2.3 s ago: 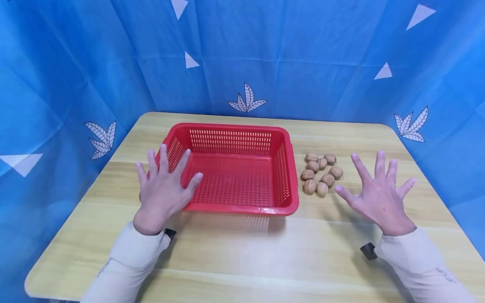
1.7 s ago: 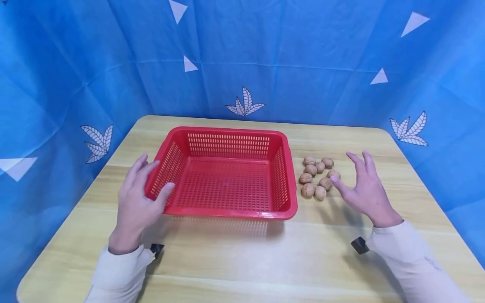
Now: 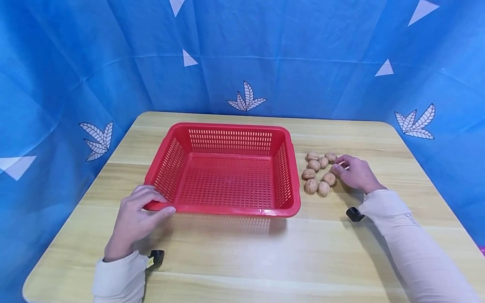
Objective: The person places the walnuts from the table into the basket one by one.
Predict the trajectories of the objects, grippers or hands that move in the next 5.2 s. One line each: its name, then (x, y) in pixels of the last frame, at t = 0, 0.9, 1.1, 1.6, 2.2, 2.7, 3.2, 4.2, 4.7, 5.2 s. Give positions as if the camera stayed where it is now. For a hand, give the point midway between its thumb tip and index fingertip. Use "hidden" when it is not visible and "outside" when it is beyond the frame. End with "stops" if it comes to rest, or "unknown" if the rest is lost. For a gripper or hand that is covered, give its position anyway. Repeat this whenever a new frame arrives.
walnut: (336, 170) (336, 157) (333, 153) (326, 142) (311, 133) (293, 131) (276, 135) (260, 142) (189, 161) (189, 161)
right hand: (332, 164) (329, 154) (327, 150) (318, 140) (304, 132) (287, 129) (269, 134) (251, 143) (251, 143) (265, 139)

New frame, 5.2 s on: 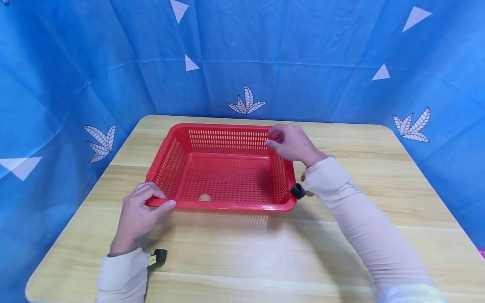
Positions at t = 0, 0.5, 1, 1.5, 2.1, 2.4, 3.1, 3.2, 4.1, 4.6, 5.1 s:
walnut: (330, 160) (330, 160) (330, 160) (330, 160) (330, 160) (328, 160) (329, 160) (329, 160) (328, 152) (322, 142) (314, 137)
right hand: (264, 140) (283, 138) (302, 140) (314, 146) (324, 151) (324, 154) (326, 157) (326, 156) (322, 148) (315, 139) (306, 134)

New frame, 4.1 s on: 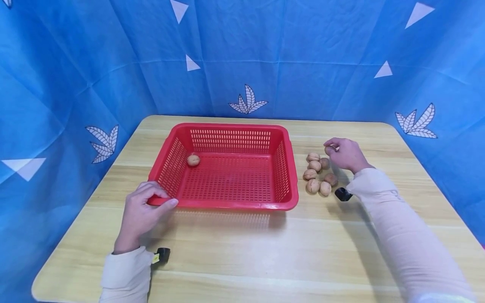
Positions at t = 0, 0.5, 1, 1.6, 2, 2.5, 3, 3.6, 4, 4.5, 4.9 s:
walnut: (330, 150) (323, 141) (313, 135) (300, 133) (288, 132) (276, 133) (263, 137) (203, 164) stops
right hand: (324, 147) (316, 138) (307, 132) (292, 131) (280, 130) (266, 131) (253, 138) (251, 138) (258, 135) (272, 132) (286, 132)

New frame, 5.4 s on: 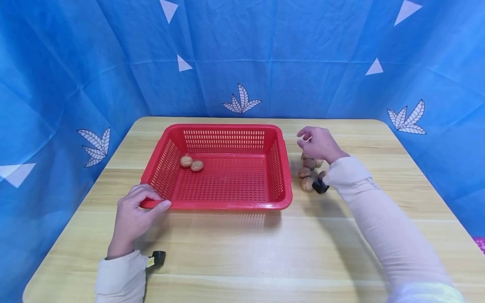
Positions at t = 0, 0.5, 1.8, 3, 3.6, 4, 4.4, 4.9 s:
walnut: (318, 162) (318, 162) (319, 152) (304, 138) (294, 135) (286, 136) (278, 137) (267, 139)
right hand: (296, 139) (312, 153) (316, 146) (299, 135) (289, 132) (281, 133) (272, 134) (259, 138)

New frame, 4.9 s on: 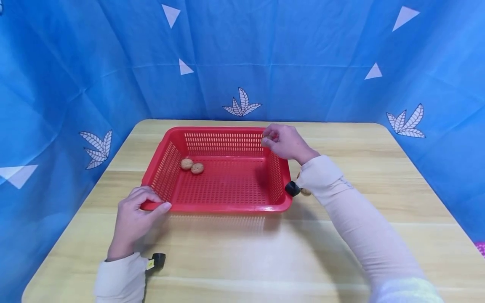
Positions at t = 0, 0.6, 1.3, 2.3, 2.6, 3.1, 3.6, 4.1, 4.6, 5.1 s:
walnut: (267, 141) (257, 143) (176, 196) stops
walnut: (306, 159) (306, 159) (306, 159) (306, 159) (306, 159) (306, 159) (306, 159) (305, 157) (307, 154) (307, 149)
right hand: (259, 140) (250, 142) (252, 141) (279, 136) (288, 138) (298, 145) (302, 152) (301, 155) (302, 150) (302, 145)

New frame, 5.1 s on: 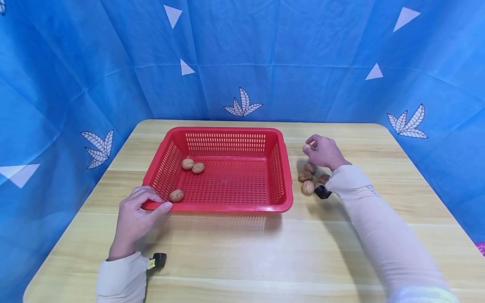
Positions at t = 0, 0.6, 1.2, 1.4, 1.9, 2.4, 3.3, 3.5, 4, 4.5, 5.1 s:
walnut: (308, 149) (299, 143) (291, 138) (287, 137) (275, 137) (265, 138) (258, 145) (194, 190) stops
right hand: (303, 146) (295, 138) (286, 134) (282, 134) (271, 134) (259, 136) (249, 143) (250, 142) (262, 139) (284, 141) (298, 150)

